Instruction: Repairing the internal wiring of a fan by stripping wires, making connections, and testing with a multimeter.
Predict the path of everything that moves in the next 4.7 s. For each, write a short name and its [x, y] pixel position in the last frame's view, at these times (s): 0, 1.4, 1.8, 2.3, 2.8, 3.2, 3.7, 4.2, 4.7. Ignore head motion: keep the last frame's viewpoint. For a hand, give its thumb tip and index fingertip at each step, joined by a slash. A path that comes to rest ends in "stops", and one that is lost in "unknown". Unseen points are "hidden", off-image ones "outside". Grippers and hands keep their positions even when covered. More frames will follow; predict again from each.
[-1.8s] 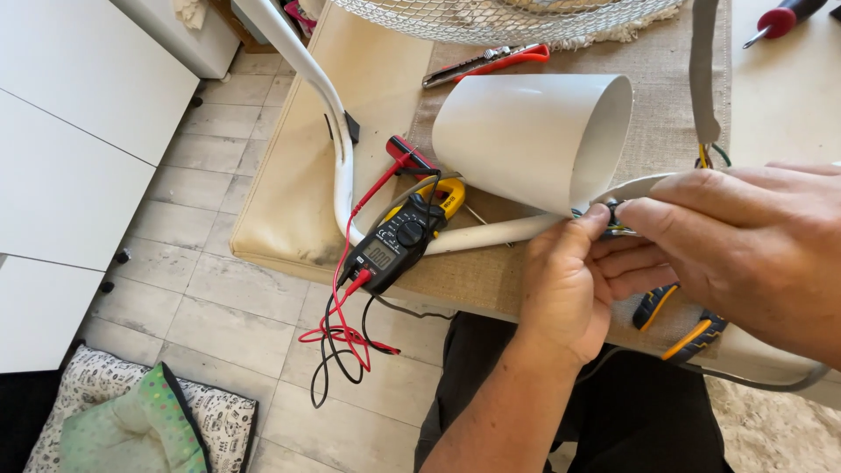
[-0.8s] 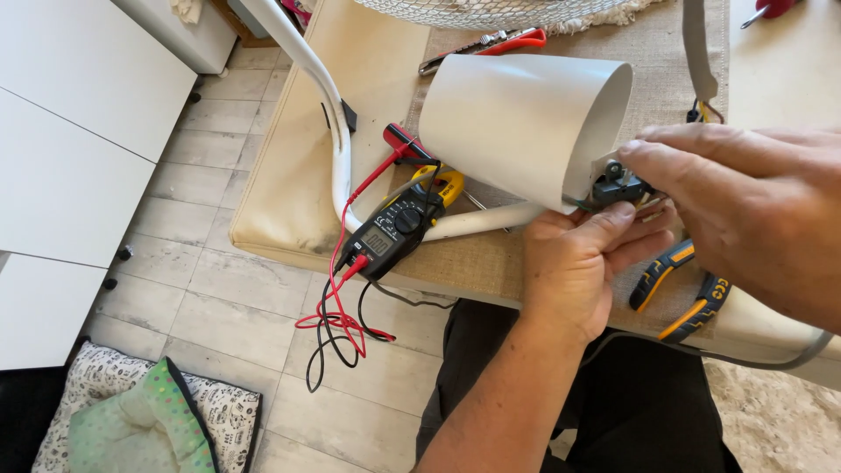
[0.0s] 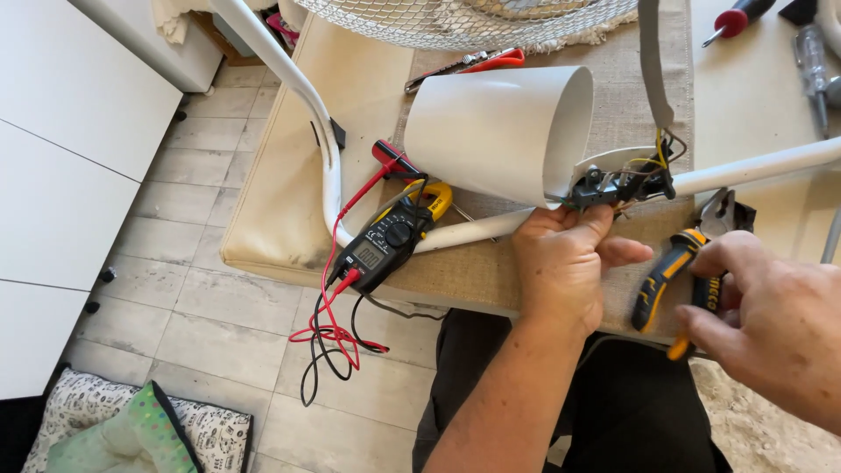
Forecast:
fan switch assembly with wires: [618, 185] [621, 172] [618, 172] [620, 169] [621, 167] [625, 170] [626, 169] [620, 174] [623, 175]
orange and black pliers: [696, 258] [756, 266] [690, 240] [690, 228] [683, 232] [687, 235] [697, 230] [761, 246] outside
left hand: [614, 198]/[609, 189] [579, 174]/[586, 189] [581, 175]/[590, 184] [590, 179]/[593, 177] [594, 179]/[593, 172] [596, 181]/[596, 179] [596, 181]/[598, 179] [577, 170]/[598, 198] [574, 168]/[589, 204]
right hand: [682, 314]/[703, 275] [792, 323]/[791, 312] [743, 303]/[743, 271] [739, 284]/[744, 270] [717, 284]/[739, 286] [672, 271]/[727, 272] [685, 257]/[746, 270] unknown

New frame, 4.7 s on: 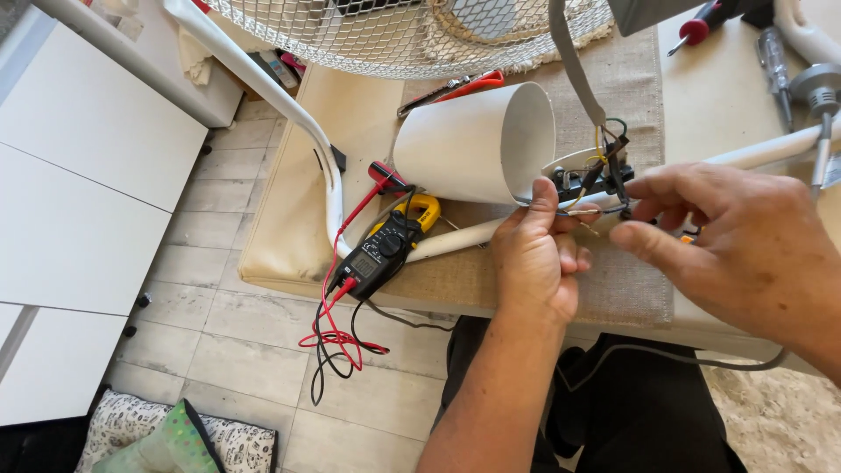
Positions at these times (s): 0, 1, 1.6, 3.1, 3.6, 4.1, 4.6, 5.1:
fan switch assembly with wires: [591, 179] [566, 200] [571, 209] [585, 201] stops
left hand: [546, 175]/[564, 207] [556, 227]/[554, 228] [538, 213]/[548, 221] [558, 210]/[551, 199] [613, 228]/[606, 244] [599, 207]/[610, 219] stops
right hand: [617, 234]/[633, 190] [561, 242]/[548, 232] [601, 230]/[598, 223] [626, 165]/[618, 170] [622, 176]/[622, 189] [632, 188]/[626, 201] [639, 184]/[625, 187] [626, 198]/[622, 204]

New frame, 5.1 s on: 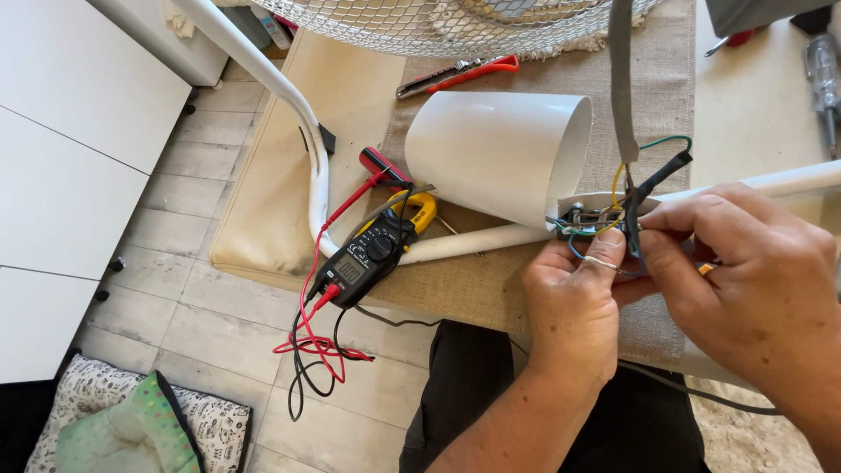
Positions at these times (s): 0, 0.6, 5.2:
left hand: [618, 230]/[626, 233] [611, 228]/[626, 244] [467, 435]/[488, 436]
right hand: [655, 221]/[649, 228] [671, 215]/[652, 196] unknown

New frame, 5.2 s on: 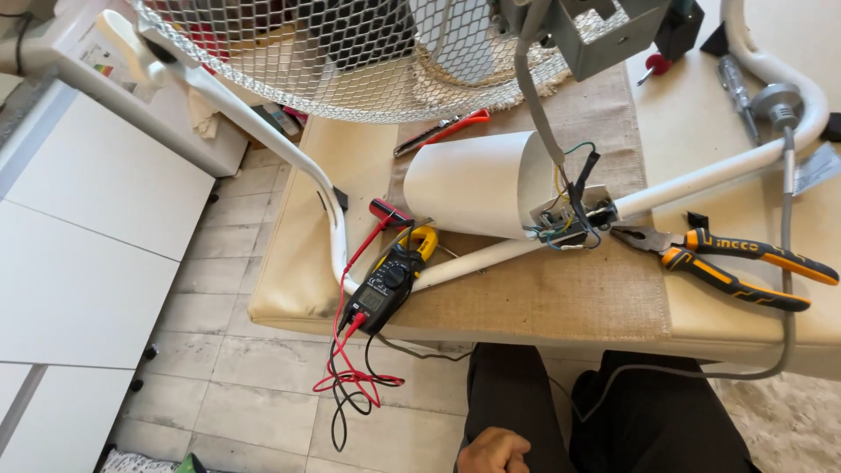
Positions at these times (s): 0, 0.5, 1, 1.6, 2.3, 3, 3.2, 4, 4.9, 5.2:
black smartphone: hidden hidden outside [622, 426] [622, 411] [610, 407] [611, 405] [603, 401] stops
left hand: [509, 457]/[530, 456] [554, 444]/[567, 441] [730, 472]/[775, 461] [584, 441]/[679, 405] [548, 388]/[651, 375] [540, 383]/[656, 383] [542, 383]/[648, 372] [532, 386]/[651, 366] [533, 384]/[641, 357] [535, 382]/[658, 366]

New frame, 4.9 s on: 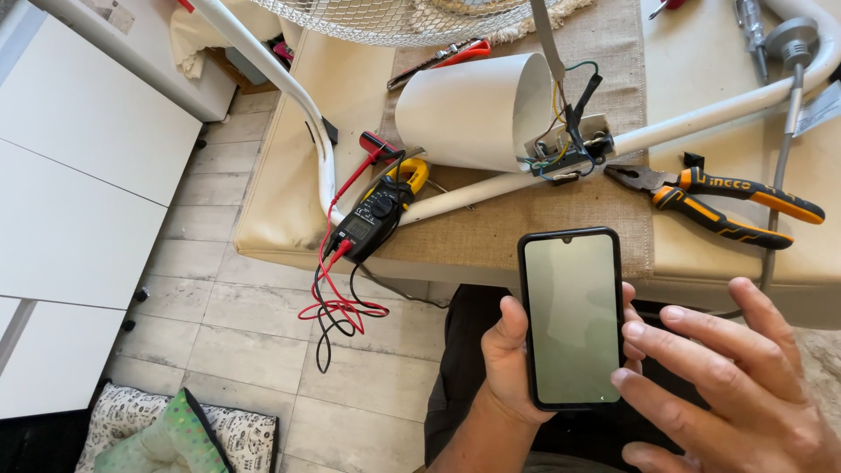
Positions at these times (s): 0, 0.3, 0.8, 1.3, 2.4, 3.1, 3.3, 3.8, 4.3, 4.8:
black smartphone: [572, 319] [576, 317] [576, 318] [583, 316] [620, 269] [614, 270] [612, 271] [601, 268] [601, 267] [588, 275]
left hand: [507, 304]/[616, 282] [510, 302]/[631, 288] [510, 304]/[630, 288] [511, 302]/[641, 290] [520, 271]/[705, 285] [517, 271]/[696, 281] [517, 272]/[688, 272] [509, 266]/[685, 278] [511, 266]/[682, 278] [502, 274]/[662, 288]
right hand: [630, 453]/[622, 378] [626, 455]/[620, 382] [614, 451]/[630, 404] [594, 434]/[625, 392] [608, 343]/[630, 343] [609, 345]/[622, 346] [613, 345]/[622, 347] [609, 345]/[615, 341] [609, 347]/[614, 341] [634, 323]/[597, 351]

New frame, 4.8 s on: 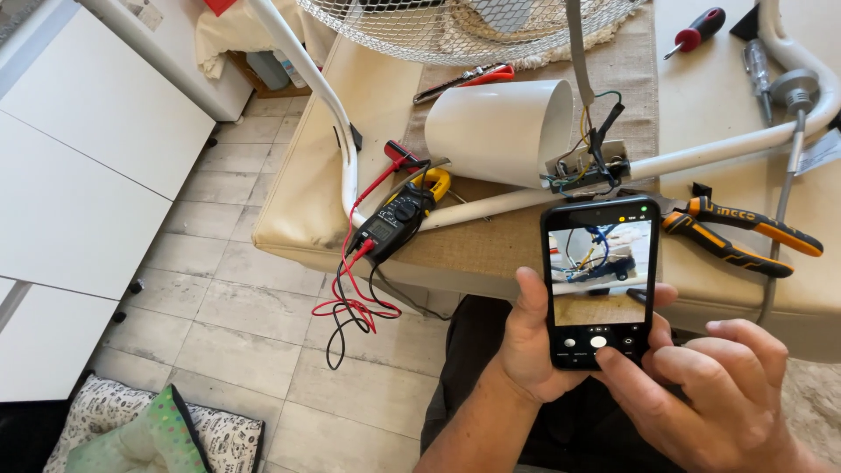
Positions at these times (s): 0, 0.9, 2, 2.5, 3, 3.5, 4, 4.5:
black smartphone: [601, 282] [602, 285] [594, 278] [591, 277] [584, 279] [577, 285] stops
left hand: [518, 277]/[669, 297] [523, 277]/[661, 285] [516, 272]/[661, 290] [512, 270]/[647, 270] [506, 271]/[646, 287] [499, 271]/[636, 279] [499, 272]/[636, 289] [501, 272]/[635, 281]
right hand: [641, 329]/[606, 354] [636, 341]/[604, 355] [608, 341]/[596, 346] [593, 346]/[593, 346] [595, 343]/[587, 346] [570, 361]/[575, 354] [575, 363]/[577, 355] [566, 364]/[578, 356]

